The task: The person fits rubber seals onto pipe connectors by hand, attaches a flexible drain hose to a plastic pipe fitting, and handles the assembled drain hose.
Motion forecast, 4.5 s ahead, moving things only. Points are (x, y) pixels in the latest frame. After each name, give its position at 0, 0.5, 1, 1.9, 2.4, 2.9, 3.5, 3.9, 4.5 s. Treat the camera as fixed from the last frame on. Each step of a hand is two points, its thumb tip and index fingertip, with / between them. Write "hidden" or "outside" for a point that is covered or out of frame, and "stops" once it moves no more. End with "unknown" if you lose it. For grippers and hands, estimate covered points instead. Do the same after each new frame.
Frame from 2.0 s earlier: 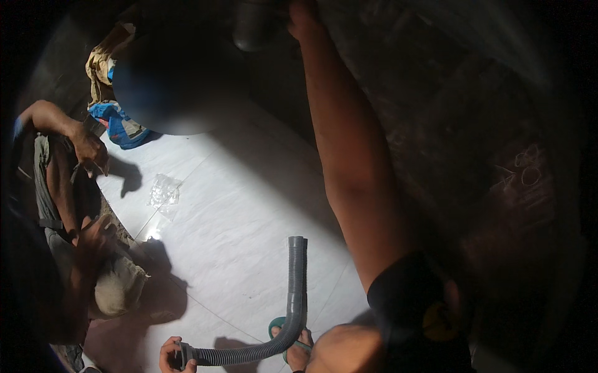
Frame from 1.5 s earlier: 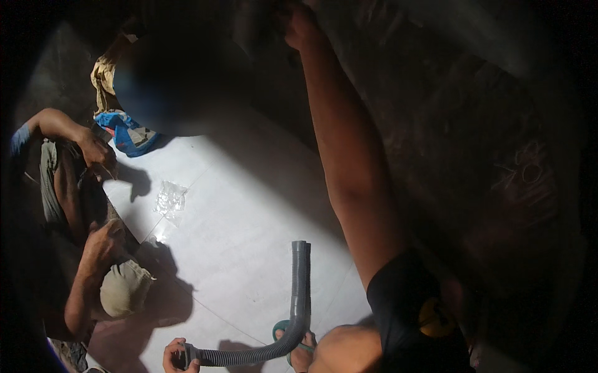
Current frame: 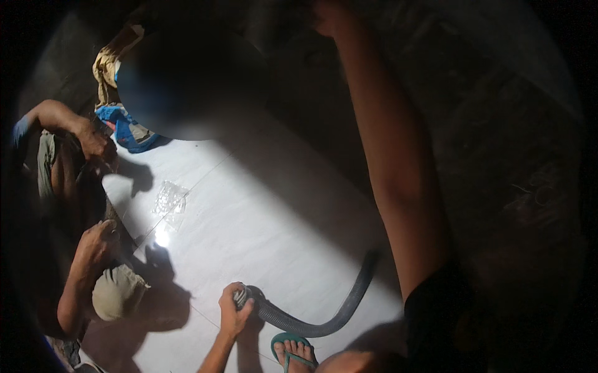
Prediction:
left hand: (254, 302)/(244, 289) (277, 94)/(233, 59) (292, 30)/(264, 1) (273, 50)/(249, 19) outside/(225, 350) outside outside outside outside
right hand: outside (306, 3)/outside outside (303, 13)/(306, 9) (264, 73)/(258, 69) unknown

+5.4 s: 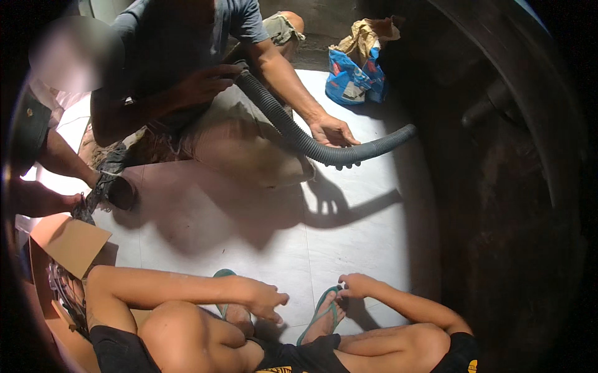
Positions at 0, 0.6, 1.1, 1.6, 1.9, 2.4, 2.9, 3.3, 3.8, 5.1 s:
gray corrugated drain hose: (316, 151) (316, 151) (316, 151) (316, 151) (316, 151) (316, 151) (316, 151) (316, 151) (316, 151) (313, 127)
open cardboard box: (65, 275) (65, 275) (65, 275) (65, 275) (65, 275) (69, 285) (55, 279) (51, 295) stops
left hand: (278, 323)/(278, 302) (228, 295)/(231, 315) (249, 289)/(252, 294) (255, 284)/(258, 280) (94, 316)/(96, 316) (114, 322)/(96, 325) (104, 309)/(84, 307) (82, 278)/(67, 270) (62, 234)/(56, 223) unknown
right hand: (337, 294)/(339, 282) (356, 273)/(360, 266) (357, 260)/(358, 253) (225, 236)/(219, 220) (128, 221)/(120, 210) (223, 230)/(216, 218) (244, 230)/(236, 205) (256, 246)/(257, 222) (194, 257)/(199, 246) (299, 149)/(345, 163)

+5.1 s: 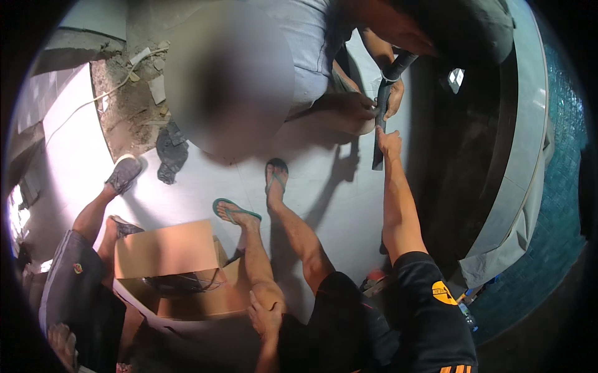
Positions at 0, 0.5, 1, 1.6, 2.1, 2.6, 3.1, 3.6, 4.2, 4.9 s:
gray corrugated drain hose: (382, 104) (382, 117) (390, 105) (381, 134) (381, 134) (381, 134) (403, 146) (441, 175) (465, 160) hidden
left hand: (278, 305)/(250, 293) (270, 307)/(244, 293) (268, 306)/(243, 292) (268, 308)/(243, 294) (266, 307)/(243, 291) (263, 308)/(239, 294) (267, 305)/(240, 293) (312, 245)/(295, 225) (235, 284)/(224, 270) unknown
right hand: (376, 126)/(396, 133) (374, 137)/(397, 137) (393, 115)/(411, 107) (392, 118)/(417, 117) (384, 141)/(410, 143) (377, 147)/(404, 148) (441, 149)/(443, 160) (440, 193)/(451, 189) (460, 181)/(470, 184) unknown

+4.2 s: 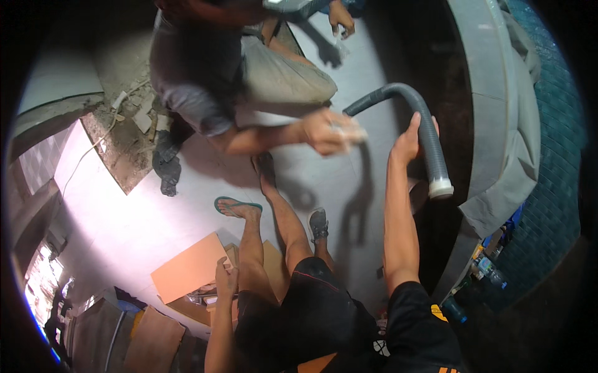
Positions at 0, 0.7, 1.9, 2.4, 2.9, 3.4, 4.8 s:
gray corrugated drain hose: (404, 90) outside hidden hidden outside hidden hidden
rubber seal ring: hidden hidden hidden hidden (332, 116) (317, 105) hidden
right hand: (414, 116)/(431, 117) outside unknown

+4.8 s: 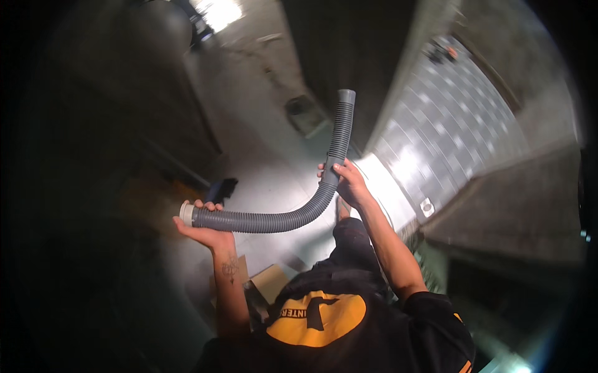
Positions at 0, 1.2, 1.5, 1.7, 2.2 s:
gray corrugated drain hose: (301, 218) (269, 177) (253, 197) (249, 199) (249, 192)
left hand: (173, 218)/(190, 203) (274, 169)/(266, 172) (257, 193)/(247, 194) (256, 198)/(248, 203) (251, 189)/(244, 191)
right hand: (336, 164)/(328, 157) (266, 172)/(271, 170) (250, 200)/(257, 197) (245, 204)/(256, 200) (247, 194)/(252, 191)

